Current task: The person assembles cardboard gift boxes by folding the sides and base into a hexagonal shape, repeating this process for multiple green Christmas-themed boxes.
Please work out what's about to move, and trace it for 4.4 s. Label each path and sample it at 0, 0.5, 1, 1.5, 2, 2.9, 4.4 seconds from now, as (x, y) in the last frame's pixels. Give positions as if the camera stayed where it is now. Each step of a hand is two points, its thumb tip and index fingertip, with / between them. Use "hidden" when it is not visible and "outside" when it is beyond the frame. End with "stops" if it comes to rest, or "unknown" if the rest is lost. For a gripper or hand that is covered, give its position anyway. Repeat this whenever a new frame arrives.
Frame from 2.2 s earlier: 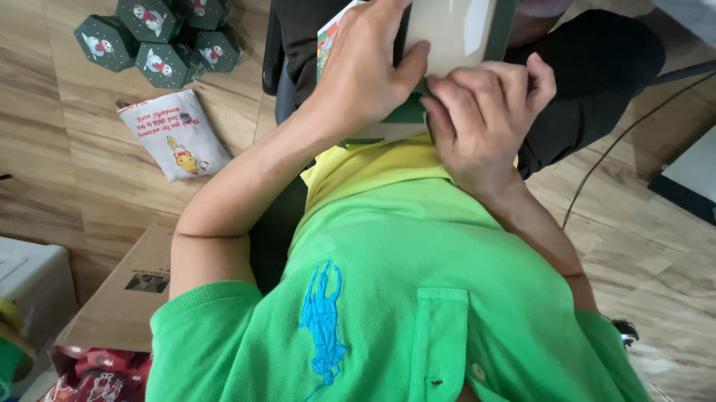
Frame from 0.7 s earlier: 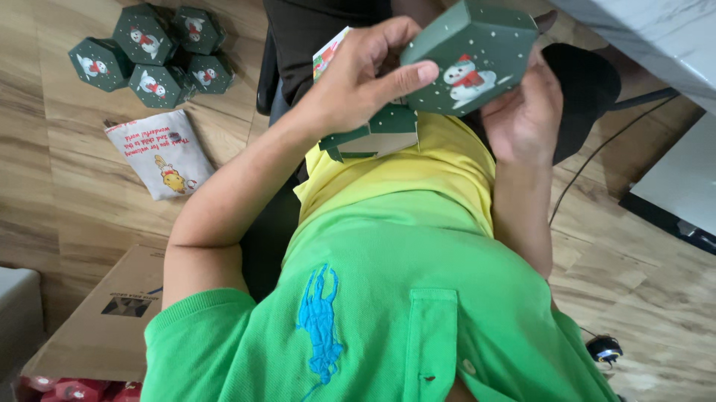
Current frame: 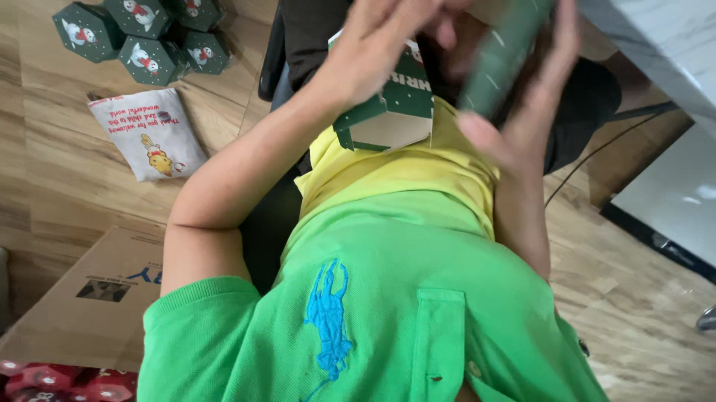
green hexagonal snowman lid: (503, 56) (377, 70) (370, 48) (363, 42) (371, 47) (363, 59) hidden
green hexagonal Christmas box: (386, 95) (367, 76) (352, 60) (351, 61) (355, 66) (354, 73) outside
right hand: (454, 123)/(545, 6) (375, 123)/(425, 12) (361, 106)/outside (364, 98)/outside (360, 91)/outside (392, 46)/outside outside

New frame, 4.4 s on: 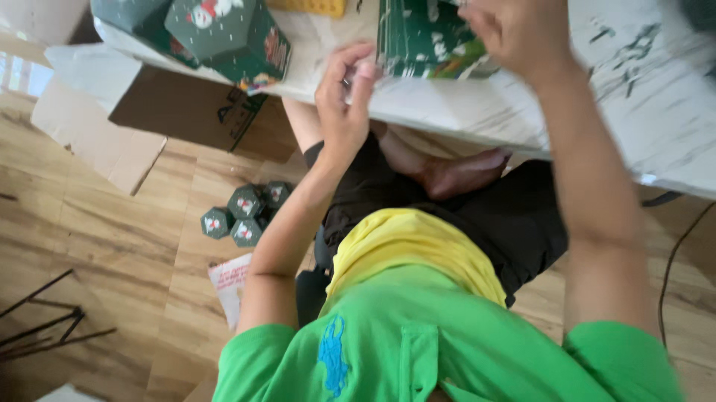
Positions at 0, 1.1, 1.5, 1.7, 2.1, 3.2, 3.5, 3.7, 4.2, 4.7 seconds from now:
green hexagonal Christmas box: (434, 39) outside outside outside outside outside outside outside outside outside
left hand: (365, 66)/(370, 52) outside outside outside outside outside outside outside outside outside
right hand: (467, 15)/(468, 7) outside outside outside outside outside outside outside outside outside

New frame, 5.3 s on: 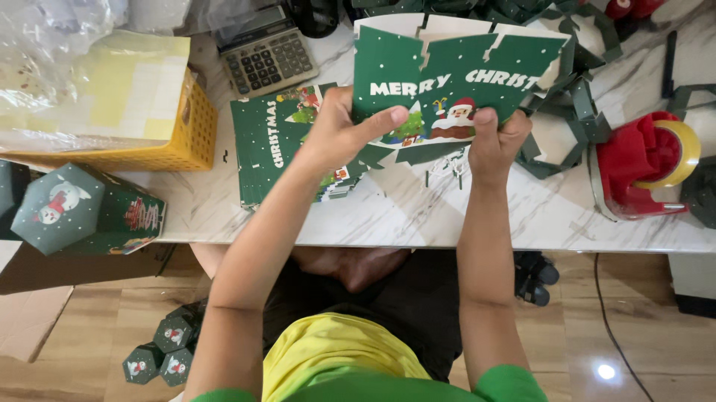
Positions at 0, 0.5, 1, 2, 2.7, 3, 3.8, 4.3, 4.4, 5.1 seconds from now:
green hexagonal Christmas box: (447, 89) (439, 77) (443, 94) (369, 147) (239, 330) (239, 319) (233, 331) (232, 342) (227, 343) (229, 334)
left hand: (400, 117)/(393, 121) (424, 107)/(418, 87) (418, 119)/(395, 32) (327, 138)/(325, 99) (188, 339)/(181, 348) (226, 352)/(223, 330) (247, 399)/(247, 366) (239, 349)/(232, 328) (220, 340)/(211, 344) (225, 334)/(193, 323)
right hand: (489, 112)/(484, 131) (428, 128)/(504, 46) (443, 118)/(454, 130) (406, 197)/(415, 112) (259, 306)/(250, 259) (266, 328)/(272, 295) (262, 355)/(257, 358) (262, 359)/(274, 365) (261, 364)/(274, 369) (253, 352)/(246, 351)

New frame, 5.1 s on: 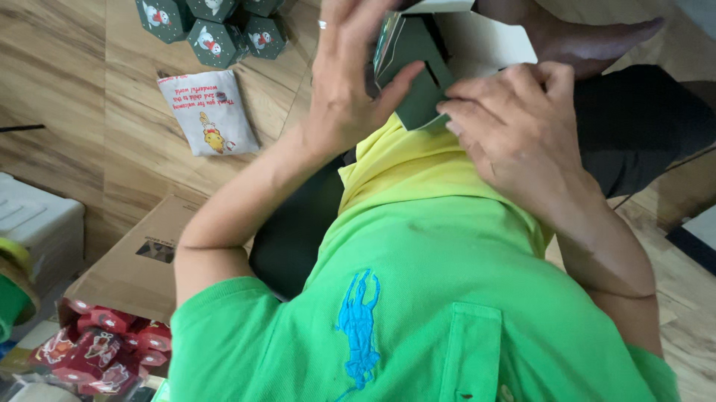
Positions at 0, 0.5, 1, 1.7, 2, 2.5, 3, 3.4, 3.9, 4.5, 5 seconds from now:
green hexagonal Christmas box: (431, 61) (450, 69) (456, 70) (456, 68) (446, 71) (446, 77) (451, 75) (457, 72) (456, 73) stops
left hand: (417, 58)/(389, 2) (445, 144)/(437, 80) (429, 117)/(458, 71) (446, 101)/(448, 84) (444, 100)/(439, 79) (446, 106)/(444, 83) (446, 116)/(445, 93) (449, 115)/(445, 94) (443, 106)/(441, 90) stops
right hand: (451, 112)/(440, 104) (454, 114)/(464, 49) (484, 128)/(468, 69) (515, 131)/(494, 108) (485, 90)/(491, 72) (477, 100)/(477, 80) (516, 48)/(492, 66) (474, 76)/(495, 85) (531, 93)/(571, 72) (489, 100)/(473, 98) (490, 101)/(466, 89)

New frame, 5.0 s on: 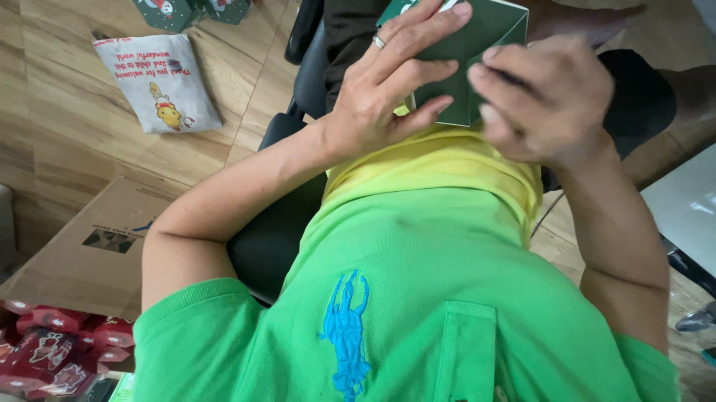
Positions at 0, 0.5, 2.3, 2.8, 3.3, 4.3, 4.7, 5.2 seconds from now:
green hexagonal Christmas box: (464, 58) (464, 59) (472, 52) (473, 61) (488, 71) (546, 50) (636, 26) (637, 27)
left hand: (453, 95)/(450, 72) (451, 99)/(447, 77) (462, 111)/(465, 39) (459, 116)/(470, 51) (461, 131)/(480, 48) (532, 126)/(538, 52) (585, 123)/(639, 18) (592, 126)/(649, 26)
right hand: (503, 90)/(477, 75) (480, 94)/(505, 42) unknown

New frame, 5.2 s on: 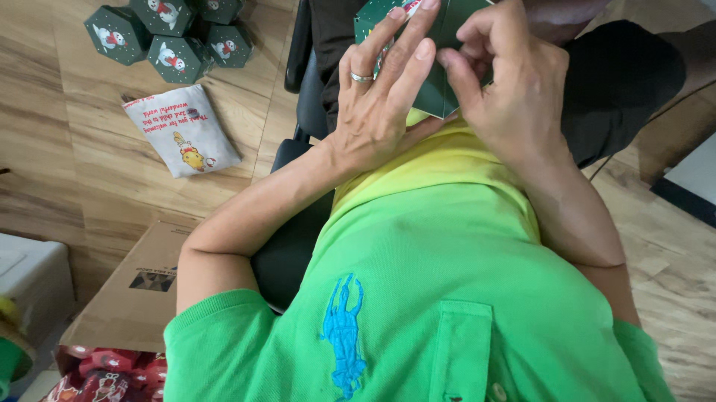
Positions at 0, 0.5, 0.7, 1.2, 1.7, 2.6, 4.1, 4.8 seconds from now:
green hexagonal Christmas box: (431, 50) (366, 107) (367, 105) (454, 81) (496, 113) (517, 153) (522, 186) (552, 192)
left hand: (448, 117)/(426, 49) (392, 156)/(377, 108) (392, 163)/(373, 107) (378, 177)/(338, 81) (465, 156)/(451, 37) (500, 206)/(500, 75) (501, 240)/(526, 138) (516, 256)/(556, 197)
right hand: (446, 48)/(469, 38) (402, 105)/(430, 95) (387, 144)/(417, 58) (485, 187)/(590, 43) (582, 173)/(597, 123) (557, 162)/(571, 145) (593, 140)/(595, 105) (593, 142)/(593, 150)

